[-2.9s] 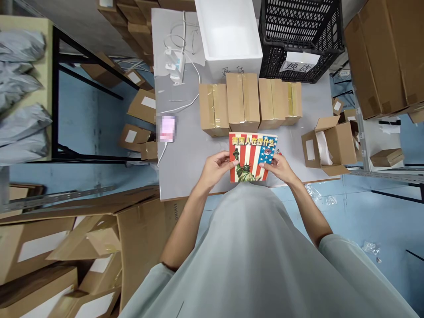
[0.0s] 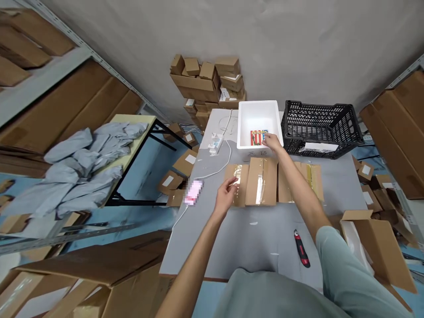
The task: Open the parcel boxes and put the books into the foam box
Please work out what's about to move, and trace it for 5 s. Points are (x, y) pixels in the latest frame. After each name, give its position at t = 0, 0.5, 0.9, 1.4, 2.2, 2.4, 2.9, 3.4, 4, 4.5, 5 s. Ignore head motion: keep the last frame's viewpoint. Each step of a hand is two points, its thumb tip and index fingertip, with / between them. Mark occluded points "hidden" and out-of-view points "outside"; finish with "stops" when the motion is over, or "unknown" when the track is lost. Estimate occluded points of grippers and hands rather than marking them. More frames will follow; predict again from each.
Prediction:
taped cardboard parcel with white labels: (238, 184) (238, 184) (240, 185) (232, 214) (229, 224) (229, 224) (229, 224) (232, 225) (255, 257) (258, 250) (271, 248)
large taped cardboard parcel: (261, 182) (261, 182) (261, 182) (261, 182) (269, 182) (281, 180) (285, 178) stops
medium taped cardboard parcel: (290, 182) (290, 182) (290, 182) (290, 182) (296, 183) (306, 183) (312, 182) stops
small parcel with yellow tape: (313, 182) (313, 182) (313, 182) (313, 182) (318, 184) (329, 184) (335, 183) stops
left hand: (239, 183)/(237, 178) (230, 204)/(225, 197) (233, 208)/(233, 199) (225, 235)/(223, 225) (262, 198)/(259, 184) (269, 196)/(266, 182) (258, 201)/(252, 187) (222, 241)/(223, 231) (243, 256)/(243, 237) (248, 242)/(246, 227) (254, 233)/(253, 224)
right hand: (263, 139)/(262, 137) (251, 213)/(251, 208) (247, 210)/(251, 200) (243, 240)/(242, 238) (297, 197)/(300, 191) (304, 199)/(307, 192) (306, 208)/(312, 201) (242, 246)/(245, 231) (272, 256)/(271, 241) (268, 256)/(281, 232) (271, 254)/(296, 230)

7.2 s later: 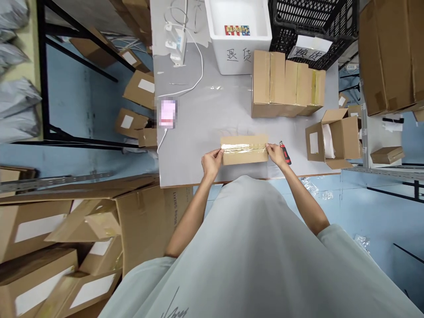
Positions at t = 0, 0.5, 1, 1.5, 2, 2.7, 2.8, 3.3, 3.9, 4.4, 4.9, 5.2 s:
taped cardboard parcel with white labels: (244, 149) (244, 149) (244, 146) (244, 147) (244, 147) (245, 150) (245, 150) (257, 148) (252, 145) (248, 145) (249, 152) (249, 147)
left hand: (222, 149)/(223, 149) (231, 163)/(222, 151) (229, 161)/(228, 154) (224, 151)/(224, 148) (232, 162)/(226, 153) (226, 151)/(226, 150) (226, 151)/(226, 150) unknown
right hand: (265, 141)/(266, 152) (268, 153)/(266, 149) (261, 156)/(260, 147) (263, 147)/(261, 145) (263, 156)/(263, 149) (265, 142)/(267, 153) (265, 143)/(265, 152) (283, 139)/(283, 149) (271, 144)/(267, 138) (265, 143)/(258, 141) (267, 149)/(263, 144) (266, 155)/(269, 143)

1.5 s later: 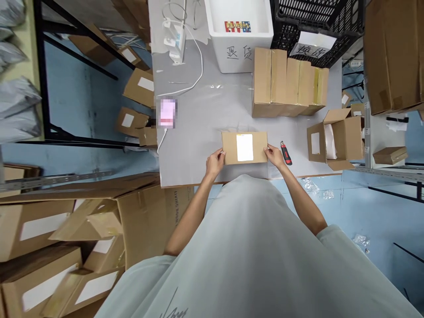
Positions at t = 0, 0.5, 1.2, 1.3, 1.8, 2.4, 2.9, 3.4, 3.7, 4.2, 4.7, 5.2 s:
taped cardboard parcel with white labels: (244, 148) (244, 147) (246, 151) (245, 150) (258, 148) (253, 146) (248, 146) (250, 153) (250, 148) (237, 151) (239, 156) (245, 147)
left hand: (224, 152)/(225, 148) (233, 163)/(226, 153) (226, 152)/(226, 150) (227, 152)/(226, 151) unknown
right hand: (263, 147)/(262, 145) (263, 157)/(264, 149) (265, 143)/(267, 153) (266, 143)/(266, 152) (284, 139)/(284, 149) (272, 145)/(268, 139) (266, 144)/(258, 141) (268, 150)/(264, 145) (266, 157)/(269, 144) (261, 154)/(261, 146) (260, 150)/(261, 145) (270, 155)/(267, 156)

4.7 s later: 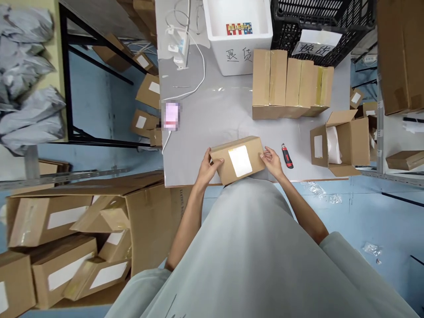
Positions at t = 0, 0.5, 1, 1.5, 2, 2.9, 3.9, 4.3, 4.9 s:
taped cardboard parcel with white labels: (237, 160) (243, 151) (247, 155) stops
red and black utility knife: (287, 156) (287, 156) (286, 153) (265, 142) (234, 156) (234, 156) (282, 155) (281, 158) (278, 159)
left hand: (224, 159)/(210, 146) (234, 166)/(215, 145) (234, 165)/(221, 148) (229, 161)/(228, 149) (230, 163)/(229, 150) (230, 163)/(229, 150) (228, 163)/(226, 151) (249, 159)/(251, 143) (255, 155)/(255, 144)
right hand: (258, 154)/(261, 148) (268, 160)/(266, 160) (283, 160)/(287, 153) (263, 146)/(263, 141) (239, 159)/(236, 155) (240, 159)/(235, 156) (286, 156)/(281, 154) (274, 160)/(275, 156) (274, 157)/(270, 154)

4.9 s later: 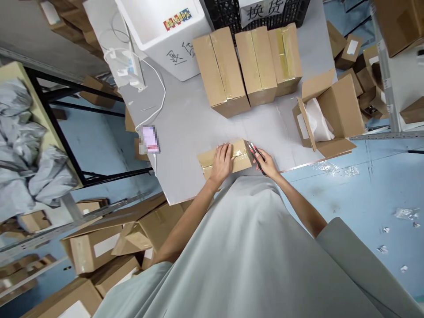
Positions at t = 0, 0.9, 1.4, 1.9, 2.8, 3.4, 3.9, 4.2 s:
taped cardboard parcel with white labels: (225, 160) (225, 161) (225, 158) (224, 161) (227, 162) (228, 161) (232, 159) (201, 154)
red and black utility knife: (256, 155) (260, 162) (263, 163) (258, 155) (262, 164) (274, 154) (261, 159) (254, 154)
left hand: (234, 156)/(232, 144) (234, 159)/(233, 147) (235, 158)/(238, 153) (245, 168)/(236, 159) (247, 171)/(238, 165) (235, 169)/(232, 158) (217, 166)/(206, 153) (205, 168)/(184, 166)
right hand: (253, 153)/(252, 149) (258, 161)/(254, 157) (262, 163)/(258, 158) (257, 156)/(254, 151) (260, 165)/(256, 160) (274, 150)/(273, 153) (260, 152)/(262, 155) (254, 152)/(255, 151)

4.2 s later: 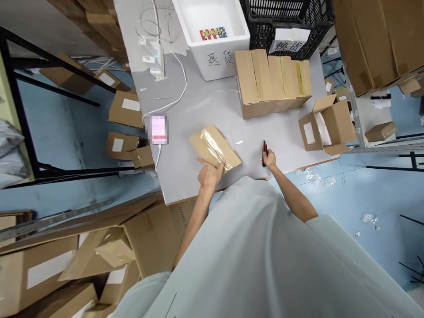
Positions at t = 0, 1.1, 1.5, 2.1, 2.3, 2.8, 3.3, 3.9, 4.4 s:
taped cardboard parcel with white labels: (215, 149) (204, 150) (204, 150) (204, 150) (204, 150) (204, 150) (204, 150) (215, 152) (228, 150)
open cardboard box with white packing paper: (327, 125) (322, 127) (353, 140) (327, 154) (324, 154) (318, 154) stops
left hand: (225, 160)/(199, 159) (314, 135)/(306, 136) (343, 153)/(337, 153) (333, 169)/(332, 168) (326, 165)/(324, 163) (308, 172)/(306, 172) (328, 163)/(322, 169) (198, 147)/(187, 139) (209, 165)/(208, 167)
right hand: (265, 152)/(265, 152) (327, 143)/(319, 146) (355, 164)/(346, 163) (326, 164)/(324, 165) unknown

